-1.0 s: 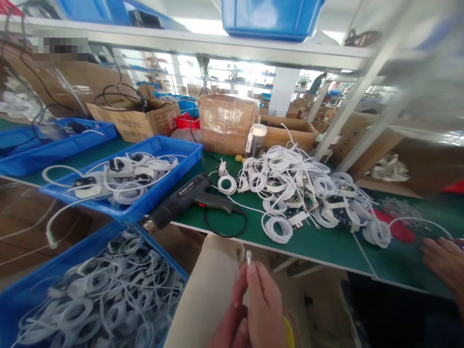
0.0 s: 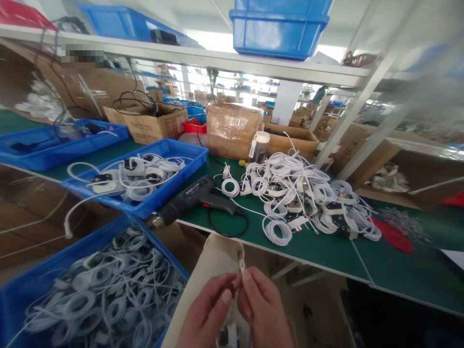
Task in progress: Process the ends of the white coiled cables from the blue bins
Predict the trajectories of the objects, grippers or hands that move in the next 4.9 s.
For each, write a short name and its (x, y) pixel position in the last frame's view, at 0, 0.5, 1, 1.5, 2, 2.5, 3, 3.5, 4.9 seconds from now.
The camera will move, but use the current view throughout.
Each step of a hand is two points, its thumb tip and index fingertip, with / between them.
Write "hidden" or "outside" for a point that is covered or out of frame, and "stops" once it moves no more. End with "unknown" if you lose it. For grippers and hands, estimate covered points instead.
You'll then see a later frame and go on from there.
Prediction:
white coiled cable: (232, 334) outside outside outside (217, 347) (216, 345) (225, 342) (234, 340) (235, 342)
right hand: (244, 268)/(237, 293) (224, 288)/(217, 315) (226, 283)/(219, 315) (216, 287)/(217, 301) (218, 282)/(215, 306) (220, 284)/(214, 305) (223, 283)/(218, 302) (226, 281)/(226, 304) (234, 279)/(229, 298)

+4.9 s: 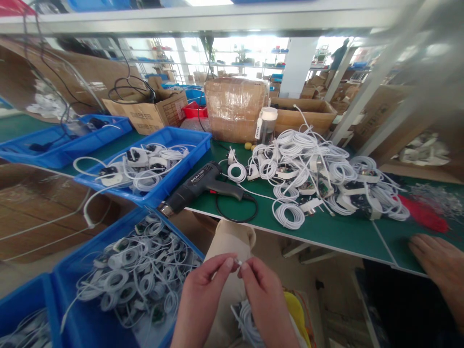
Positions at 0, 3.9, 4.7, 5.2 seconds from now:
white coiled cable: (247, 323) (232, 319) (220, 323) (220, 324)
left hand: (233, 260)/(236, 257) (216, 276)/(226, 273) (213, 258)/(217, 253) (214, 262)/(218, 258)
right hand: (244, 264)/(240, 282) (236, 255)/(235, 277) (220, 270)/(212, 283) (223, 278)/(208, 283)

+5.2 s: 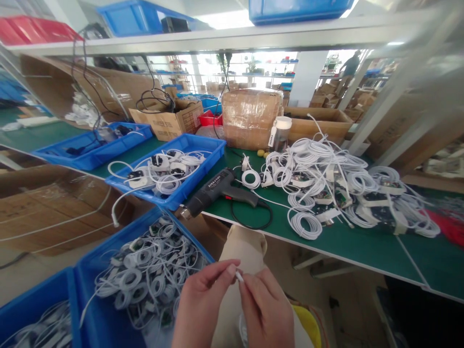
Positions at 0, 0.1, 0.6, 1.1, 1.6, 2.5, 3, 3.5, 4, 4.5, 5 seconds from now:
white coiled cable: (244, 331) (245, 331) (247, 330) (244, 330) (248, 331) (249, 331) (261, 313) (279, 294) (260, 328) (245, 332) (249, 332)
left hand: (235, 266)/(237, 263) (234, 266)/(237, 262) (236, 268)/(240, 264) (237, 267)/(239, 263) (239, 270)/(243, 267) (240, 269)/(244, 266) (255, 270)/(259, 267) unknown
right hand: (245, 283)/(230, 287) (244, 282)/(231, 283) (244, 279)/(238, 295) (246, 280)/(235, 290) (248, 279)/(241, 296) (248, 278)/(241, 293) (262, 253)/(253, 261) (274, 260)/(266, 276) (260, 265)/(255, 284) (247, 277)/(243, 275) (253, 279)/(246, 284)

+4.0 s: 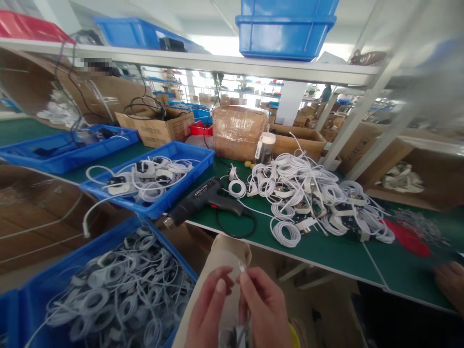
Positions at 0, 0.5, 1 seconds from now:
white coiled cable: (238, 335) (223, 341) (227, 340)
right hand: (241, 271)/(235, 291) (228, 285)/(225, 283) (234, 286)/(227, 292)

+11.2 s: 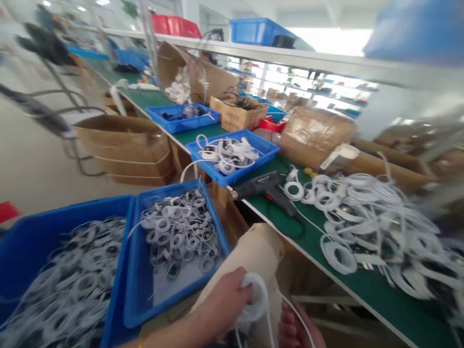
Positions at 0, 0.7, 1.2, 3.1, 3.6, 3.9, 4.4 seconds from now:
white coiled cable: (252, 298) (265, 297) (270, 311) (293, 261) (270, 296) stops
left hand: (246, 296)/(249, 294) (278, 256)/(280, 253) (277, 287)/(281, 299) (298, 293)/(298, 297) (281, 262)/(285, 266) (288, 261)/(287, 259) (289, 262)/(287, 260)

